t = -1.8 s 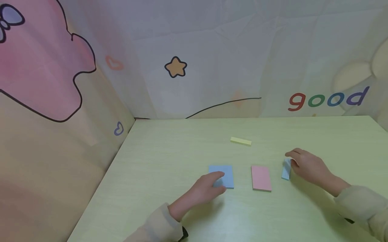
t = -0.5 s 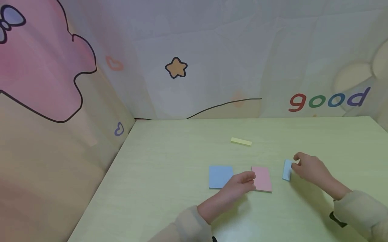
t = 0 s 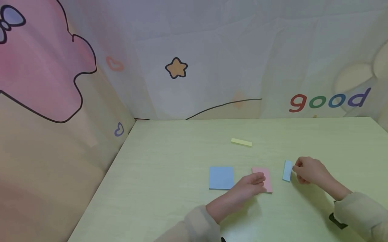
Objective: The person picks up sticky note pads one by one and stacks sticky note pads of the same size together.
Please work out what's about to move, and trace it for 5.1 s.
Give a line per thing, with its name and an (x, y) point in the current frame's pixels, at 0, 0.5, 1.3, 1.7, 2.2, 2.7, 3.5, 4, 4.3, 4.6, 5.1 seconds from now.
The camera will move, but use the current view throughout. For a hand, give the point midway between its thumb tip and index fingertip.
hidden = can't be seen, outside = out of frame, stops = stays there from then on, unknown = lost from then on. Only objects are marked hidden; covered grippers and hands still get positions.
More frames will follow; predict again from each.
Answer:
narrow light blue sticky note pad: (287, 171) (287, 171) (287, 171) (287, 171) (288, 171) (288, 171) (289, 177) (289, 180) (288, 181) stops
left hand: (262, 177) (267, 177) (278, 174) (280, 173) (282, 175) (284, 176) (285, 181) (285, 185) (285, 186) (285, 187) (285, 189)
right hand: (290, 168) (291, 170) (289, 168) (289, 164) (288, 165) (286, 167) (286, 173) (285, 176) (285, 177) stops

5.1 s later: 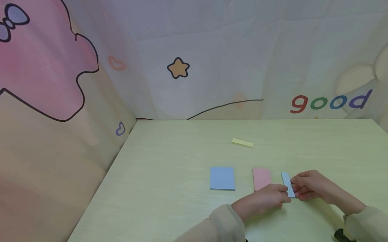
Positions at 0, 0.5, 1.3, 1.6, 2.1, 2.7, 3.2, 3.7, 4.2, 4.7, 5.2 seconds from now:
left hand: (286, 190) (285, 192) (282, 191) (279, 189) (274, 183) (261, 169) (253, 163) (248, 157) (244, 154) stops
right hand: (285, 179) (284, 180) (284, 174) (283, 173) (280, 170) (275, 161) (271, 153) (266, 150) (264, 147) (260, 144) (256, 144)

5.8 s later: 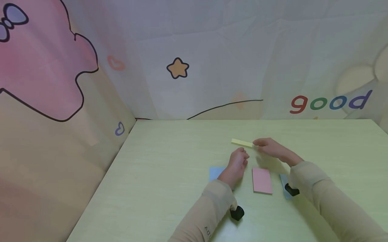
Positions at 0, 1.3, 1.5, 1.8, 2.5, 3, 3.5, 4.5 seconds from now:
narrow yellow sticky note pad: (242, 143) (241, 144) (241, 143) (242, 143) (246, 145) (248, 147) (250, 148) (251, 152)
right hand: (252, 144) (250, 145) (250, 146) (249, 147) (250, 149) (252, 152) (252, 154) (252, 158)

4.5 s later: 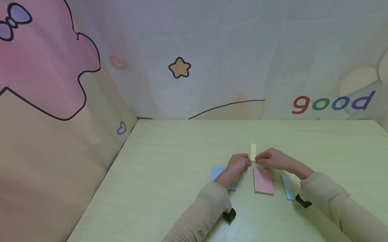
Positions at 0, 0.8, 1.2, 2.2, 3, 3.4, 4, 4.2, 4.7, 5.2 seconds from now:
right hand: (253, 158) (256, 153) (258, 149) (255, 151) (260, 148) (258, 147) (257, 149) (257, 149) (259, 150) (261, 151)

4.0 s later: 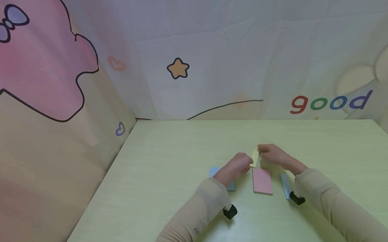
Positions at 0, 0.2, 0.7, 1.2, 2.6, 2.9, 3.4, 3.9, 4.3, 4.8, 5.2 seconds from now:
narrow yellow sticky note pad: (255, 158) (255, 158) (254, 157) (254, 157) (254, 157) (253, 157) (252, 157) (252, 158) (255, 156) (261, 156) (267, 158)
left hand: (249, 158) (250, 157) (248, 156) (245, 156) (241, 154) (242, 157) (241, 161) (240, 161) (242, 156) (246, 158) (248, 161)
right hand: (256, 149) (256, 149) (258, 150) (260, 151) (262, 152) (260, 151) (258, 155) (259, 155) (262, 154) (267, 153) (271, 154)

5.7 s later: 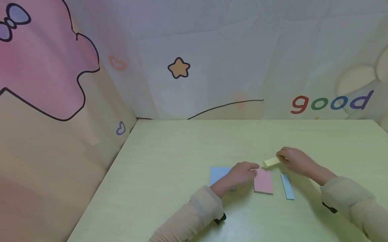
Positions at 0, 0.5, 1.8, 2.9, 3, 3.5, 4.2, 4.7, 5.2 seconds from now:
narrow yellow sticky note pad: (273, 161) (278, 165) (286, 177) (291, 184) stops
left hand: (255, 166) (262, 173) (271, 179) (280, 188) (281, 189) (281, 194) (278, 197) stops
right hand: (275, 157) (280, 159) (282, 167) (284, 172) (284, 172) (282, 174) (280, 174) (281, 174) (283, 168)

